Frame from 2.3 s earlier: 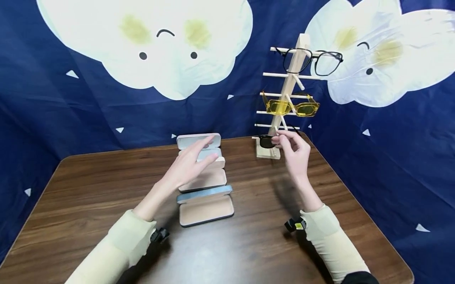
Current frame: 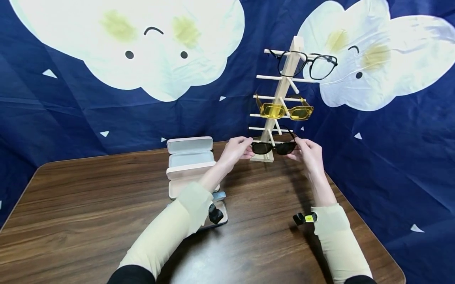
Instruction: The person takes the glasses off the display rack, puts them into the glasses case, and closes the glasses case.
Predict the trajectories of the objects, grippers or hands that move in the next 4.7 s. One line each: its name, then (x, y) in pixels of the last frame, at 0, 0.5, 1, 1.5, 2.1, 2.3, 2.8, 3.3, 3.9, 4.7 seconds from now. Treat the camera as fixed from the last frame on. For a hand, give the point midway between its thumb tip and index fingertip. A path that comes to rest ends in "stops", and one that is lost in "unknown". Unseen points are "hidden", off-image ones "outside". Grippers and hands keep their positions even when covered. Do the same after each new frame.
black sunglasses: (274, 148) (267, 154) (246, 162) (214, 163) (193, 172) (191, 176) (188, 180) stops
left hand: (247, 142) (239, 147) (219, 155) (186, 157) (160, 167) (157, 170) (149, 168) (151, 169) stops
right hand: (289, 140) (283, 148) (264, 154) (234, 153) (214, 159) (212, 159) (211, 164) stops

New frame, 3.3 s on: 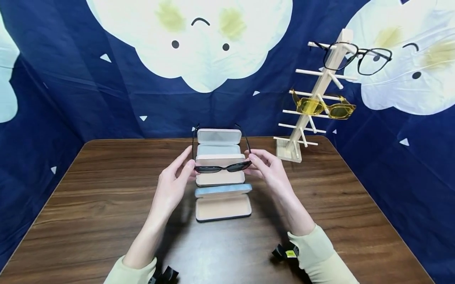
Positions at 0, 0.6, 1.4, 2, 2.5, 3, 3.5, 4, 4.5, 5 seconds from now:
left hand: (186, 154) (186, 153) (188, 155) (189, 156) (190, 157) (190, 158) (191, 158) stops

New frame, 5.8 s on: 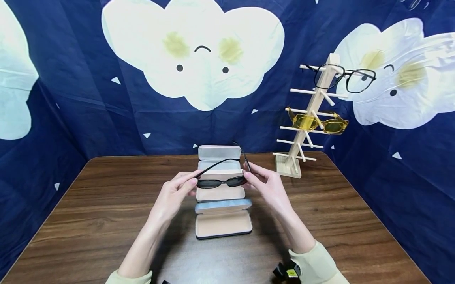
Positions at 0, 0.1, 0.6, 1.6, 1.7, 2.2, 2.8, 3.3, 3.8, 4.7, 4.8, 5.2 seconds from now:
black sunglasses: (223, 182) (223, 182) (223, 183) (223, 184) (223, 184) (222, 185) (225, 191) (225, 199) (224, 209) (225, 216) stops
left hand: (193, 175) (193, 176) (194, 177) (192, 179) (191, 180) (190, 181) (193, 184) (193, 192) (193, 204) (195, 210) stops
right hand: (239, 169) (240, 169) (240, 169) (237, 173) (237, 174) (237, 175) (240, 183) (239, 190) (239, 199) (240, 207) stops

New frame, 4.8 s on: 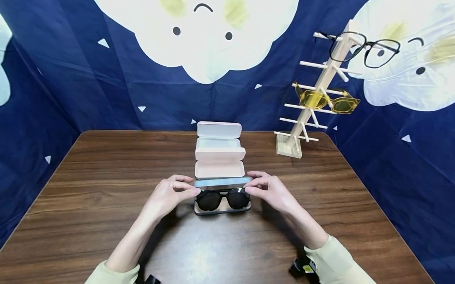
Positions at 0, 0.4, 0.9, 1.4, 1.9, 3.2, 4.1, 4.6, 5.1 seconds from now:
left hand: (193, 191) (191, 193) (192, 193) (191, 195) (191, 194) (191, 196) (191, 195) (189, 193) (187, 183)

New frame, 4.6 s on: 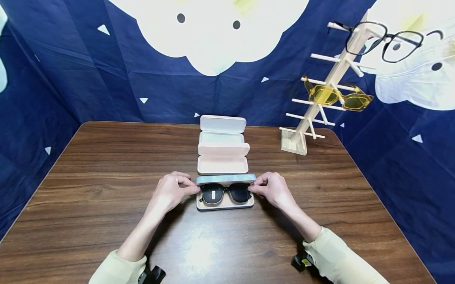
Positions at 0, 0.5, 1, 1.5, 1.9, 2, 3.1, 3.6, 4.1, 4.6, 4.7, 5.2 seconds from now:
left hand: (192, 190) (189, 179) (186, 170) (190, 176) (195, 179) (196, 179) (199, 182) (198, 183) (197, 188) (198, 189) unknown
right hand: (245, 190) (248, 186) (251, 172) (247, 177) (246, 182) (245, 182) (242, 186) (242, 187) stops

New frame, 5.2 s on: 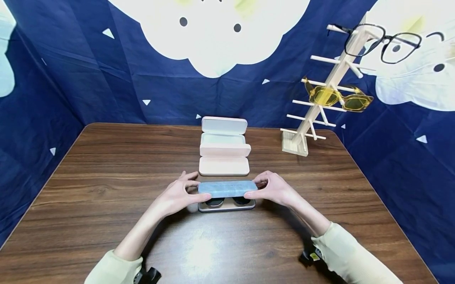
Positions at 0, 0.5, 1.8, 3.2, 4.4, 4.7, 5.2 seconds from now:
blue glasses case: (227, 195) (228, 195) (226, 203) (229, 208) stops
left hand: (199, 189) (199, 192) (197, 205) (207, 180) (267, 125) (276, 112) (290, 103)
right hand: (243, 191) (243, 192) (242, 207) (262, 167) (360, 115) (373, 109) (371, 102)

